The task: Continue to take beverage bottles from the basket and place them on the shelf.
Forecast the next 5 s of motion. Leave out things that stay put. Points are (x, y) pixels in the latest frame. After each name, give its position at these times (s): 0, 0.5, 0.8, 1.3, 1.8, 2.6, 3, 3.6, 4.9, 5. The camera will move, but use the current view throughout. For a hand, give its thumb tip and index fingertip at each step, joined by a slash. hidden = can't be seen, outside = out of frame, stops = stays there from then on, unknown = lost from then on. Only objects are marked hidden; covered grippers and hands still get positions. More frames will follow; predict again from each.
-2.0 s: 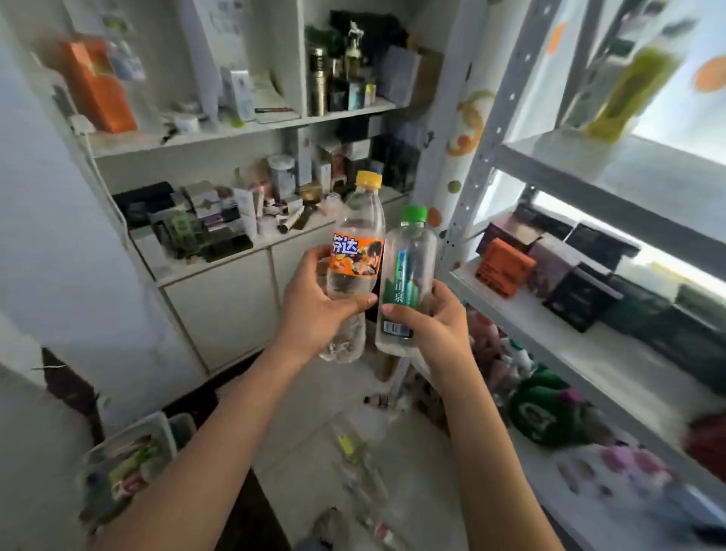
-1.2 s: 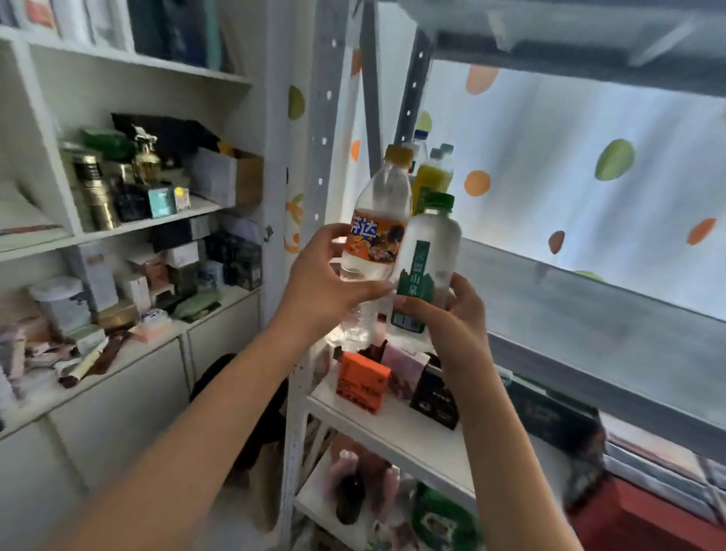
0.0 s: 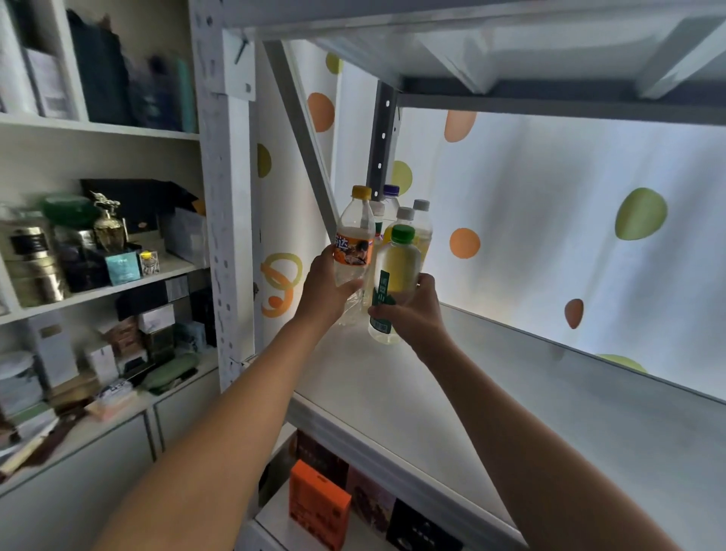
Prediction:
clear bottle with dark green cap and label: (394, 284) (386, 278) (386, 275) (381, 274) stops
left hand: (362, 279)/(343, 248) (356, 278)/(346, 262) (353, 278)/(344, 271) (354, 280)/(341, 272) (321, 352)/(310, 346) unknown
right hand: (369, 310)/(404, 283) (365, 306)/(396, 291) (369, 309)/(400, 299) (365, 310)/(393, 298) (375, 346)/(387, 341) unknown

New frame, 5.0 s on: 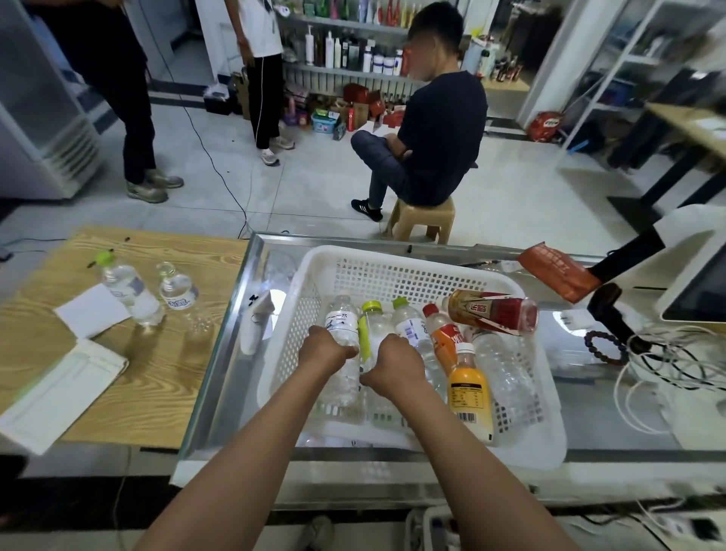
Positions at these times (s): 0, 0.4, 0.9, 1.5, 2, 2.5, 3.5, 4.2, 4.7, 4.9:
white-capped clear water bottle: (340, 352) (342, 353) (339, 352) (398, 315) (639, 394) outside hidden hidden hidden hidden
jasmine tea bottle with yellow-green label: (374, 350) (376, 354) (378, 352) (440, 337) (692, 439) hidden hidden hidden hidden hidden
left hand: (360, 352)/(327, 339) (359, 352)/(340, 347) (353, 354)/(333, 344) (404, 327)/(401, 312) (656, 431)/(654, 383) outside unknown
right hand: (360, 378)/(387, 347) (373, 365)/(386, 350) (370, 366)/(374, 360) (413, 349)/(418, 331) (668, 472)/(714, 438) unknown

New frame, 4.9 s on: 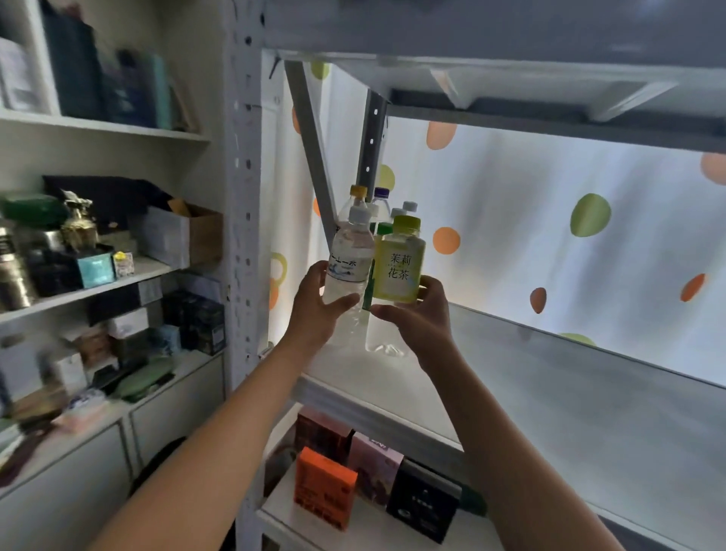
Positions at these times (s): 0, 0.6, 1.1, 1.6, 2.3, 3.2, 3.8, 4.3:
white-capped clear water bottle: (348, 273) (337, 258) (347, 259) (339, 257) (341, 262) stops
jasmine tea bottle with yellow-green label: (397, 285) (404, 279) (380, 283) stops
left hand: (359, 294)/(338, 265) (342, 278)/(318, 258) (350, 279)/(333, 256) (344, 278)/(319, 254) (323, 331)/(314, 319) unknown
right hand: (372, 311)/(408, 281) (382, 303)/(419, 276) (357, 307)/(394, 278) (367, 314)/(383, 289) (374, 344)/(387, 329) unknown

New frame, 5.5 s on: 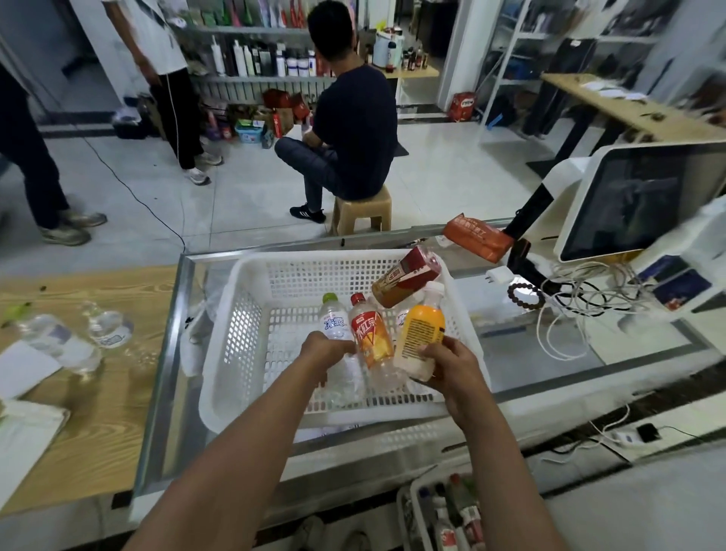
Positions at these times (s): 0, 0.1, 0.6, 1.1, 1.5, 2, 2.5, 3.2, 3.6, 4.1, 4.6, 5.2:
Ice Dew water bottle with lime cap: (339, 350) (332, 352) (346, 319) (406, 312) (535, 420) hidden hidden hidden hidden hidden hidden hidden
small orange juice bottle with white cap: (421, 333) (431, 334) (422, 327) (475, 345) (653, 541) hidden hidden hidden hidden hidden hidden hidden
left hand: (358, 351)/(334, 346) (349, 355)/(326, 350) (353, 337)/(352, 317) (418, 330)/(422, 316) (545, 461)/(555, 426) unknown
right hand: (418, 350)/(423, 341) (431, 352)/(425, 339) (400, 343)/(410, 324) (439, 357)/(458, 337) (568, 524)/(629, 511) unknown

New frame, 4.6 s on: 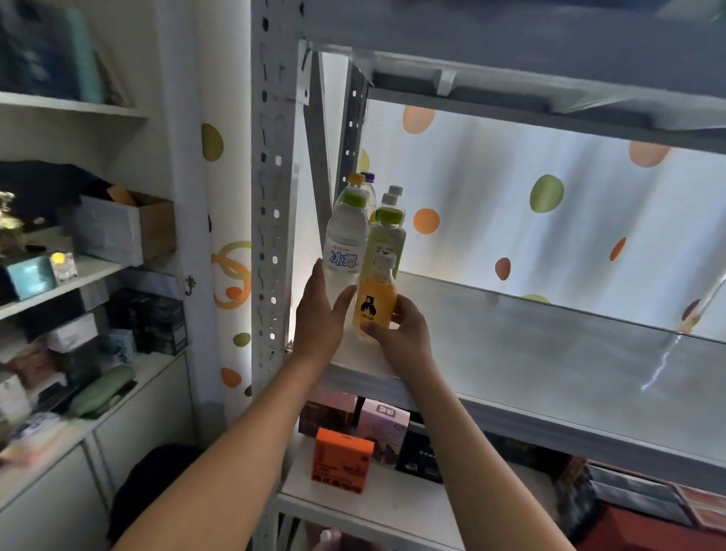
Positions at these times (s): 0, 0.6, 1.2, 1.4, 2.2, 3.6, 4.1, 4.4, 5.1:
left hand: (354, 283)/(332, 255) (353, 285)/(320, 261) (339, 398)/(329, 357) (315, 486)/(300, 426) unknown
right hand: (361, 322)/(383, 297) (366, 319)/(377, 293) (402, 403)/(407, 363) (388, 464)/(393, 410) unknown

